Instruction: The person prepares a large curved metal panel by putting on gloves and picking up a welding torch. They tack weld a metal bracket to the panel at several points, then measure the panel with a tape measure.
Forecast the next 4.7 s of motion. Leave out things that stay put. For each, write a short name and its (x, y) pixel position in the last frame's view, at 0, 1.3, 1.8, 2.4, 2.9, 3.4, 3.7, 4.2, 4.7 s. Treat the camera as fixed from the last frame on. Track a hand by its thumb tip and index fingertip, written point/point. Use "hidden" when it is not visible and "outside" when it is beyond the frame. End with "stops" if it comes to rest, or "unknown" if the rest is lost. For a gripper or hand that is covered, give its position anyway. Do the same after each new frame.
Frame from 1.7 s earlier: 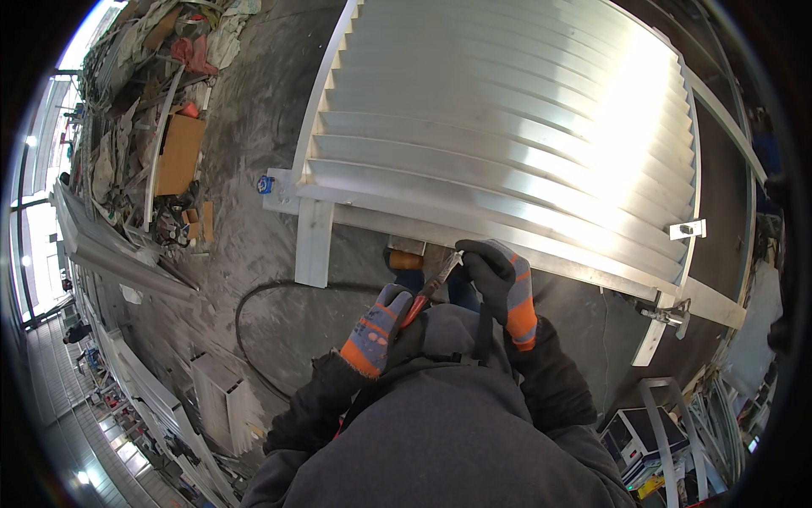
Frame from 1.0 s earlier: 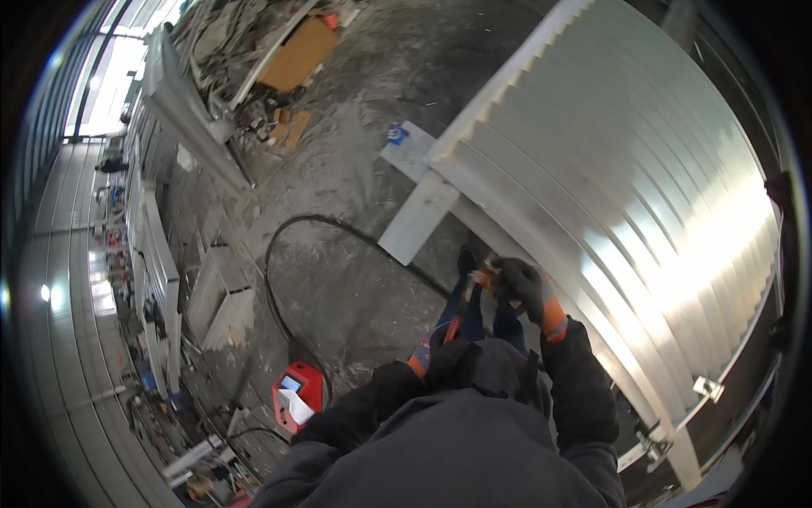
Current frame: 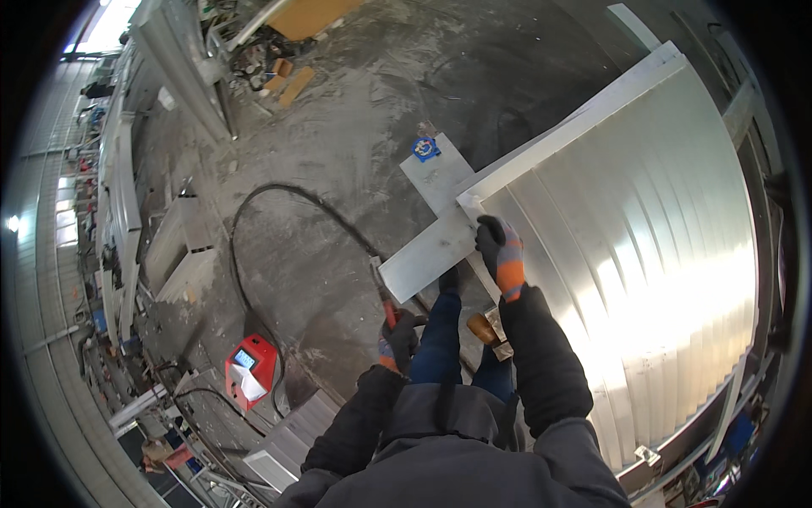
red-handled pliers: (386, 300) (418, 319) (508, 366) (451, 231) (453, 225) (474, 302) (530, 380) (536, 402) (539, 398)
blue tape measure: (426, 149) (466, 344) (533, 407) (569, 391) (567, 389) (581, 460) (592, 477) stops
left hand: (412, 314)/(413, 321) (440, 332)/(433, 332) (511, 388)/(507, 367) (472, 247)/(461, 248) (468, 240)/(458, 240) (495, 319)/(484, 304) (534, 395)/(532, 380) (540, 411)/(537, 405) (547, 406)/(542, 396)
right hand: (477, 226)/(478, 216) (460, 340)/(461, 320) (523, 407)/(531, 389) (566, 389)/(568, 388) (565, 386)/(568, 386) (581, 456)/(579, 454) (591, 473)/(590, 473) stops

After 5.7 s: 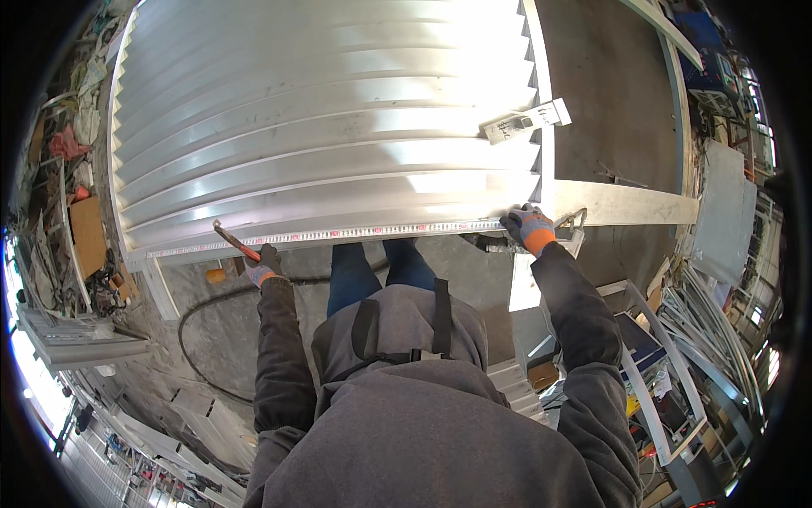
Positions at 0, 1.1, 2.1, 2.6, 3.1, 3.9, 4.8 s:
red-handled pliers: (241, 246) (240, 245) (242, 243) (282, 268) (295, 270) (300, 268) (276, 269)
left hand: (266, 242)/(254, 244) (261, 240)/(251, 248) (261, 241)/(261, 246) (299, 278)/(301, 285) (301, 282)/(312, 285) (304, 279)/(315, 279) (283, 282)/(275, 274)

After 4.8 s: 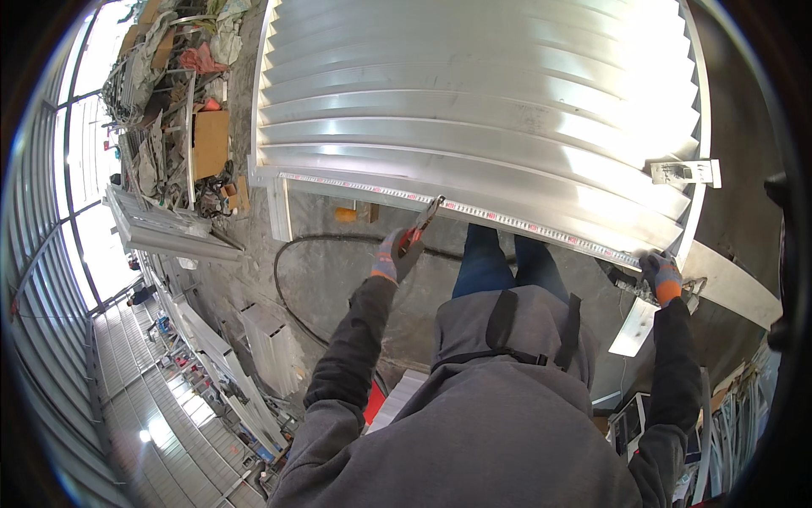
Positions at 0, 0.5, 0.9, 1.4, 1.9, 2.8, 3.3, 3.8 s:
red-handled pliers: (417, 229) (409, 217) (398, 216) (386, 198) (394, 196) (397, 190) stops
blue tape measure: (647, 264) (650, 265) (652, 266) (665, 274) (669, 276) (674, 278) (578, 277) (478, 290)
left hand: (421, 243)/(414, 233) (406, 231)/(396, 210) (395, 231)/(387, 212) (379, 212)/(377, 186) (384, 210)/(383, 182) (386, 200)/(388, 180) stops
right hand: (643, 260)/(649, 259) (645, 261)/(650, 264) (648, 261)/(652, 265) (664, 272)/(668, 269) (670, 273)/(671, 276) (675, 273)/(676, 268) (566, 283)/(570, 266) (461, 296)/(475, 276)

